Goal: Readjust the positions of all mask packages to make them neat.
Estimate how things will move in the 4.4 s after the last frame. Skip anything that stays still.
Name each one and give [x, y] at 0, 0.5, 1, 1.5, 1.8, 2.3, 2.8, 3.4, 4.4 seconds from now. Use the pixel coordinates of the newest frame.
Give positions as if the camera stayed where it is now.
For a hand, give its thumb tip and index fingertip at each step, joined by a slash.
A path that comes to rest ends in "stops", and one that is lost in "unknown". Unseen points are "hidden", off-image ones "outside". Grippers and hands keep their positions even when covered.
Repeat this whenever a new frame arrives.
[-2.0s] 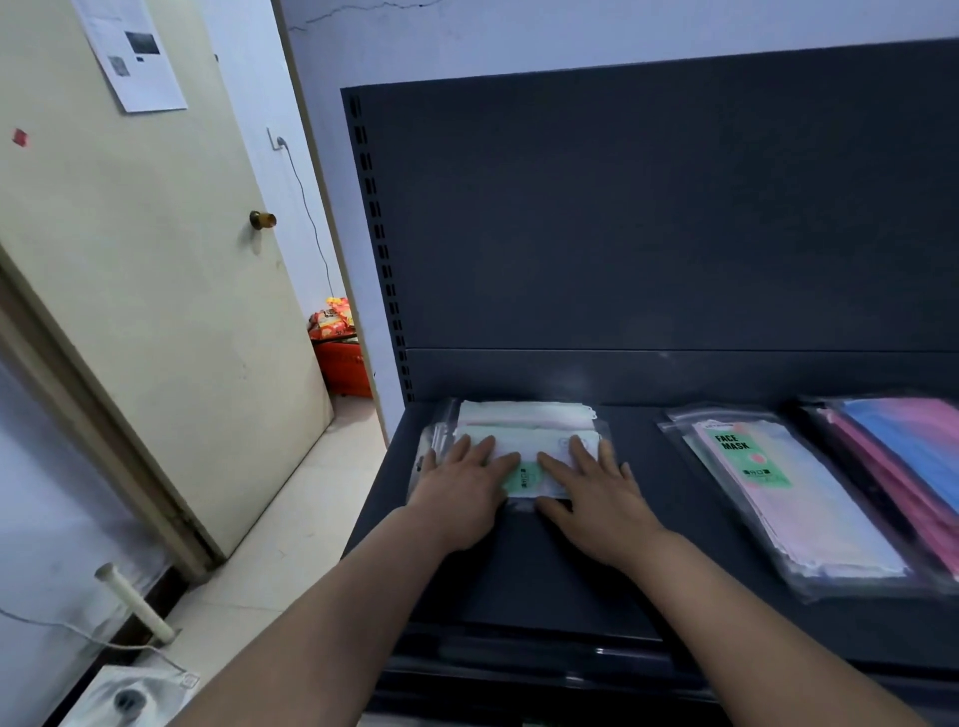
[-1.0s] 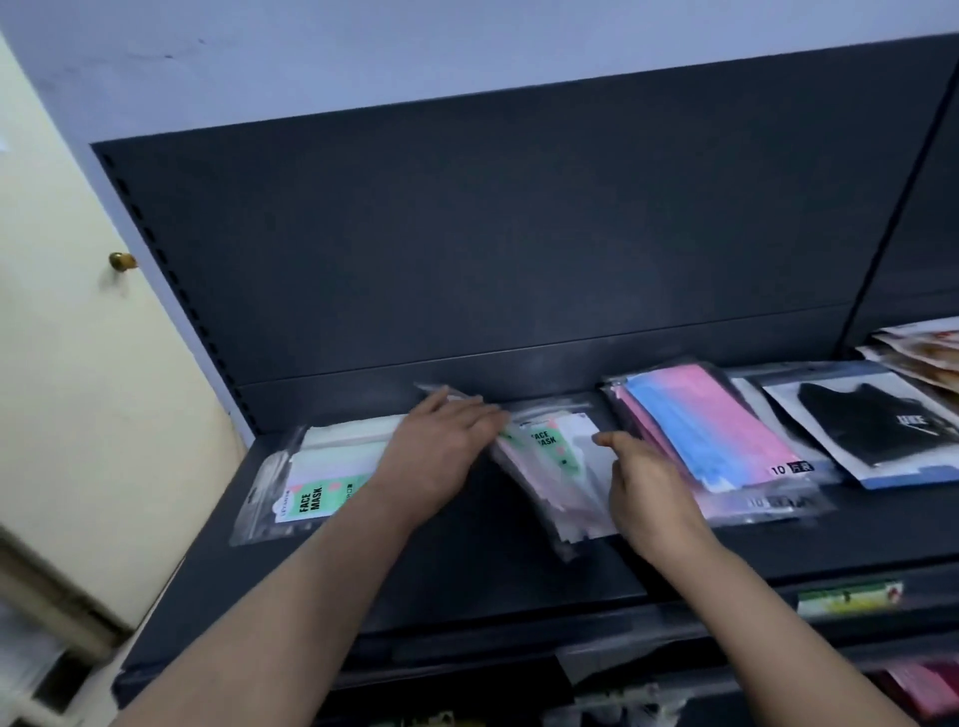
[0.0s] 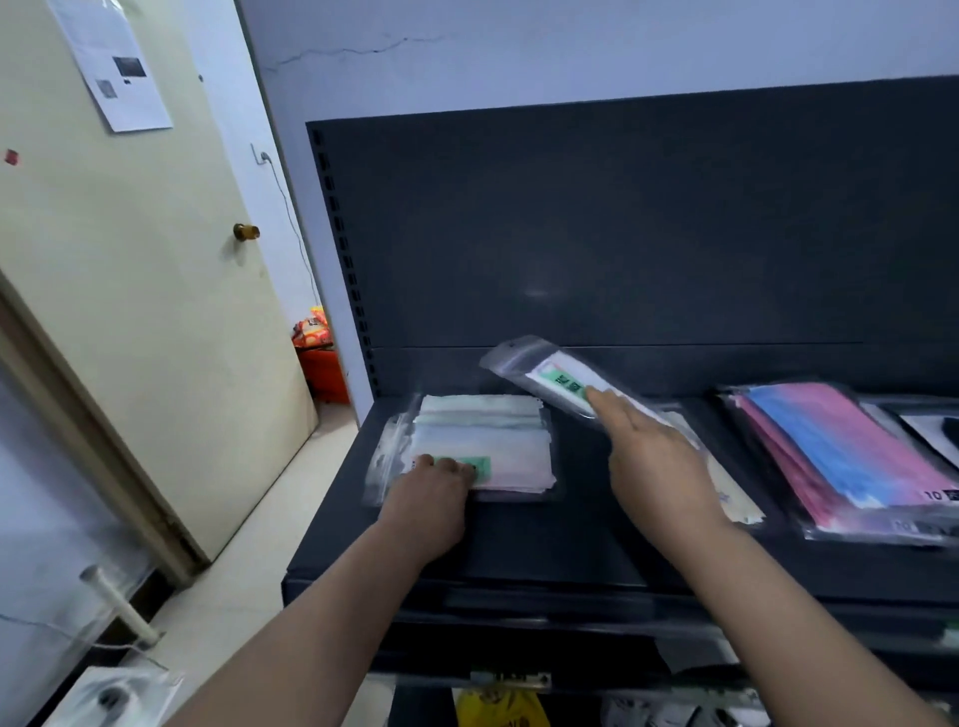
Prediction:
pastel pink and blue mask pack: [472, 457] [471, 434] stops
white mask pack: [596, 397] [458, 473] [469, 474] [464, 462] stops
peach mask pack with star: [716, 480] [716, 480] [716, 480] [659, 441] [522, 418] [463, 490] [464, 514] [446, 518] [446, 518]
pink and blue mask pack: [847, 442] [847, 442] [847, 442] [847, 442] [847, 442] [847, 442] [847, 442] [847, 442] [955, 433]
left hand: [443, 495]/[457, 470] [399, 487]/[423, 454] [450, 482]/[474, 440] [576, 450]/[584, 402] [407, 430]/[392, 376] [442, 492]/[406, 442] [445, 514]/[414, 452] [558, 473]/[552, 429] [853, 432]/[874, 376]
right hand: [639, 472]/[599, 399] [459, 521]/[446, 470] [539, 480]/[547, 438] [712, 477]/[687, 443] [606, 489]/[566, 426] [474, 509]/[486, 448] [480, 504]/[515, 450] [641, 476]/[647, 431] outside/[947, 422]

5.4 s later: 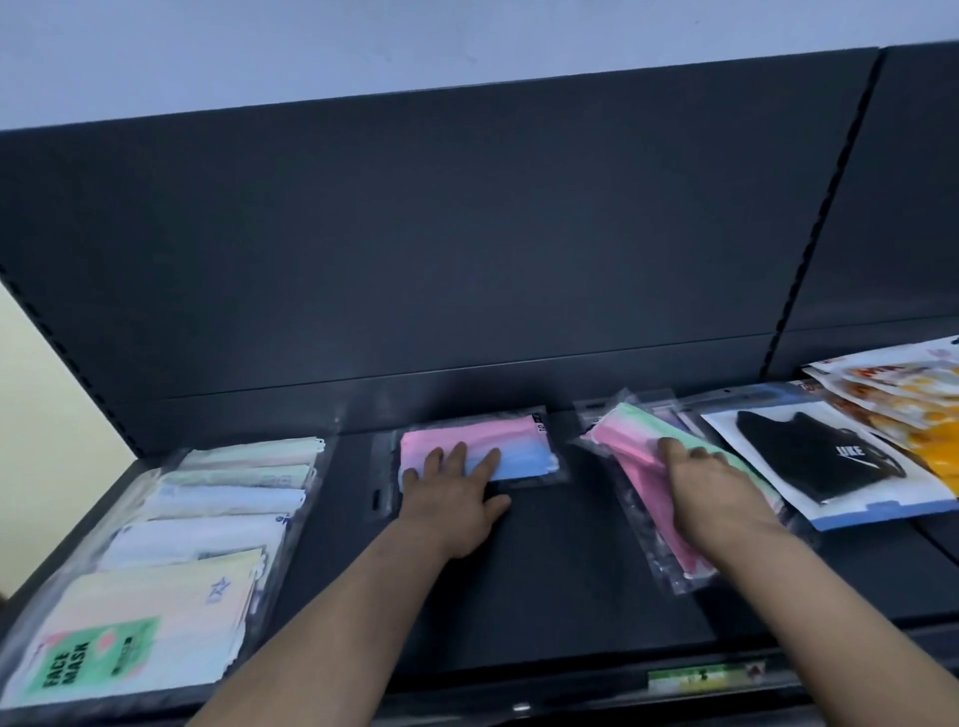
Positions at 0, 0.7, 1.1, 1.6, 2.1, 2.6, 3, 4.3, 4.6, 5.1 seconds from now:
pink and blue mask pack: [472, 453] [471, 432] stops
pink and green mask pack: [667, 472] [466, 477] [465, 476] [479, 472] stops
purple and pink mask pack: hidden [684, 491] [684, 491] [702, 483] [726, 372] [765, 398] [774, 415] [779, 398] [583, 440] [478, 510]
purple and pink mask pack: hidden hidden hidden hidden [718, 480] [729, 477] [765, 520] [646, 476] [426, 513] [246, 531]
left hand: [505, 496]/[493, 447] [429, 508]/[442, 455] [448, 518]/[470, 473] [447, 517]/[467, 480] [607, 500]/[615, 474] [675, 514]/[698, 471] [726, 531]/[708, 502] [613, 445]/[572, 458] [392, 497]/[360, 496] [227, 514]/[173, 497]
right hand: [700, 491]/[667, 445] [496, 539]/[466, 461] [503, 514]/[495, 455] [632, 510]/[649, 454] [751, 401]/[728, 380] [799, 429]/[775, 405] [799, 441]/[770, 409] [804, 445]/[775, 402] [628, 473]/[600, 441] [510, 525]/[473, 490]

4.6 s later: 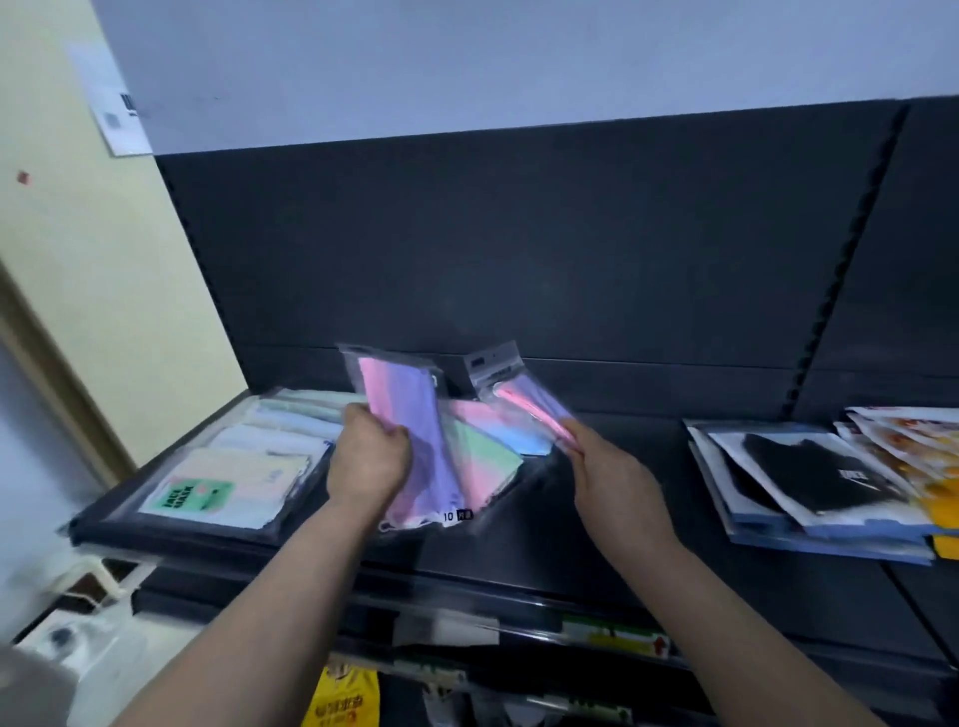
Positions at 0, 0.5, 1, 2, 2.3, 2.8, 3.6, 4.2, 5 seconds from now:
pink and green mask pack: [479, 465] [479, 465] [479, 465] [479, 465] [479, 465] [486, 426] [466, 334] [463, 434] [466, 507]
purple and pink mask pack: [532, 405] [464, 456] [443, 474] [469, 439] stops
purple and pink mask pack: [408, 438] [290, 425] [279, 375] [470, 507] [456, 508] [486, 451] stops
left hand: [391, 426]/[371, 421] [284, 414]/[255, 397] [270, 366]/[252, 356] [402, 510]/[371, 480] [404, 516]/[412, 461] [507, 417]/[513, 397] [440, 296]/[429, 284] [385, 397]/[374, 390] [436, 524]/[392, 424]
right hand: [576, 445]/[563, 418] [484, 477]/[465, 446] [420, 518]/[433, 490] [525, 496]/[559, 422] [483, 526]/[483, 475] [482, 505]/[497, 460] [478, 442]/[500, 397] [515, 452]/[566, 407] [507, 527]/[547, 452]

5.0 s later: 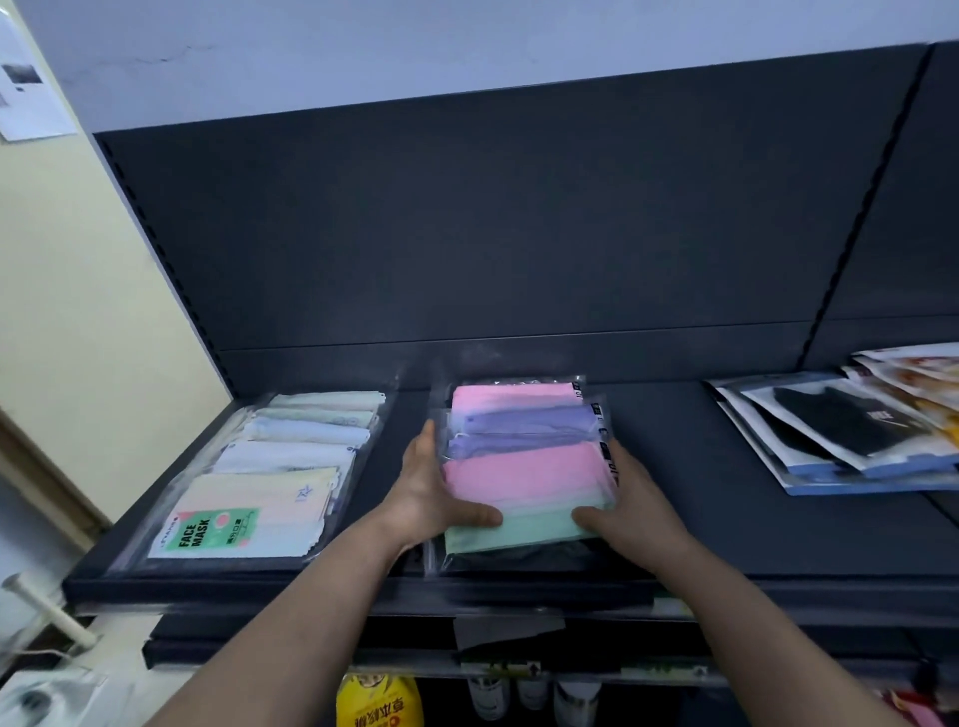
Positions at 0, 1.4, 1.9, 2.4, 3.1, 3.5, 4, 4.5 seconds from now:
pink and green mask pack: [527, 498] [507, 499] stops
black mask in white pack: [842, 421] [842, 421] [842, 421] [842, 421] [850, 423] [847, 427] [943, 434] [862, 399]
left hand: [505, 521]/[428, 421] [491, 432]/[498, 422] [546, 411]/[562, 410] [782, 428]/[771, 392] [852, 409]/[788, 385] [851, 427]/[791, 392] [881, 419]/[889, 385] [844, 411]/[834, 404]
right hand: [576, 512]/[600, 431] [508, 528]/[515, 498] [624, 467]/[609, 437] [948, 442]/[909, 406] [952, 437]/[899, 400] outside/[910, 404] outside outside

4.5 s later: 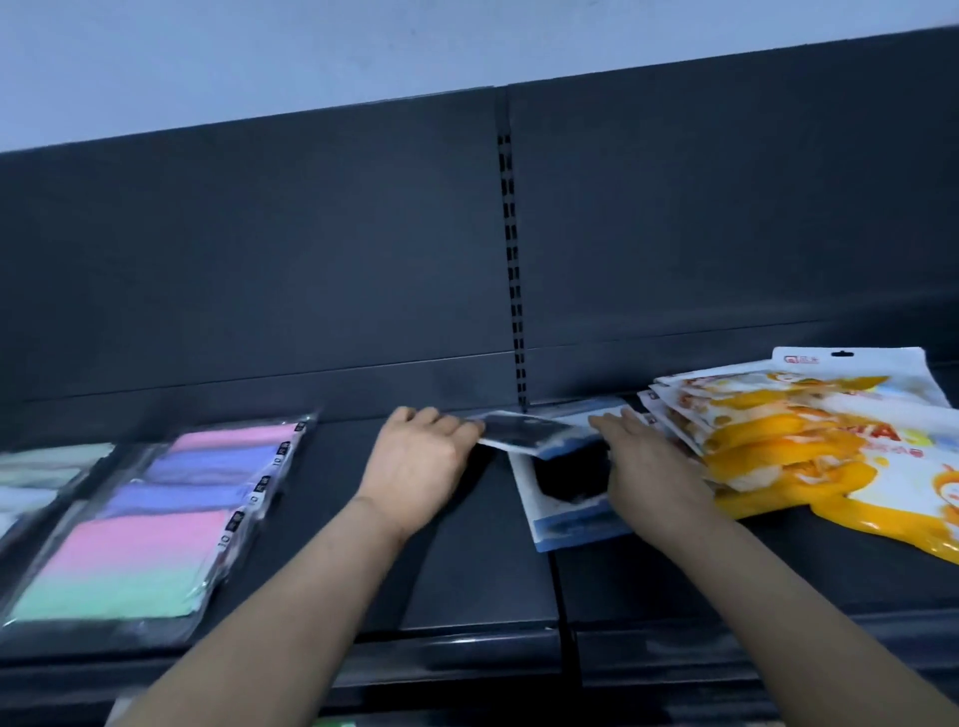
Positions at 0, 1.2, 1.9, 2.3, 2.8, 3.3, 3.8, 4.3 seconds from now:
black mask in white pack: [524, 432] [430, 463] [431, 421] stops
black mask in white pack: [577, 477] [492, 415] [409, 489] [416, 490] [413, 464] stops
black mask in white pack: hidden [639, 461] [639, 461] [624, 460] [614, 479] [608, 475] [524, 472] [443, 499]
left hand: [454, 453]/[469, 443] [340, 469]/[344, 418] [393, 547]/[393, 489] [408, 512]/[412, 458] [568, 485]/[560, 469] [574, 472]/[553, 446] [463, 435]/[469, 409] [471, 540]/[435, 492]
right hand: [620, 461]/[592, 407] [527, 467]/[485, 407] [416, 542]/[398, 497] [527, 501]/[537, 454] [654, 518]/[636, 485] [652, 514]/[676, 497] [626, 490]/[601, 452] [486, 526]/[481, 494]

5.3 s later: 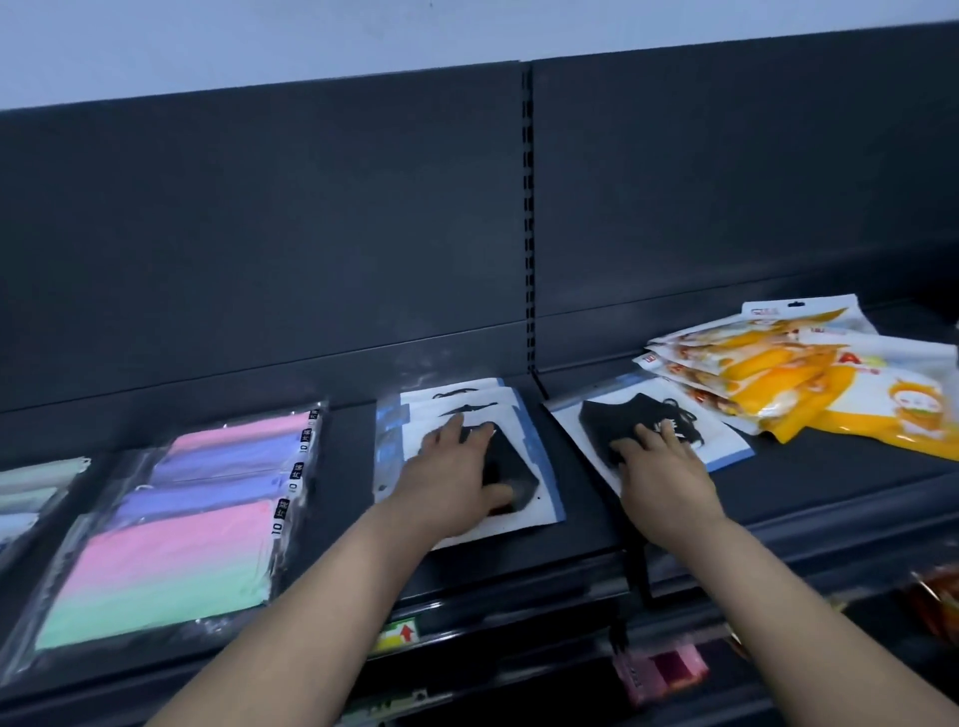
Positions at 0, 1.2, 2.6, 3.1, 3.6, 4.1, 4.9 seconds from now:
black mask in white pack: [479, 472] hidden [468, 426] stops
black mask in white pack: [641, 432] [474, 453] [479, 496] [466, 499] stops
yellow cartoon mask pack: [742, 333] [742, 333] [742, 333] [742, 333] [748, 337] [811, 327] [720, 323]
left hand: [511, 488]/[491, 417] [470, 492]/[445, 470] [456, 502]/[416, 468] [611, 431]/[588, 399] [767, 310]/[731, 327] [891, 306]/[797, 322] [705, 325]/[707, 305]
right hand: [625, 467]/[614, 432] [564, 497]/[520, 428] [507, 506]/[513, 456] [707, 442]/[695, 386] [840, 387]/[846, 336] [933, 365]/[911, 309] [849, 350]/[823, 293]

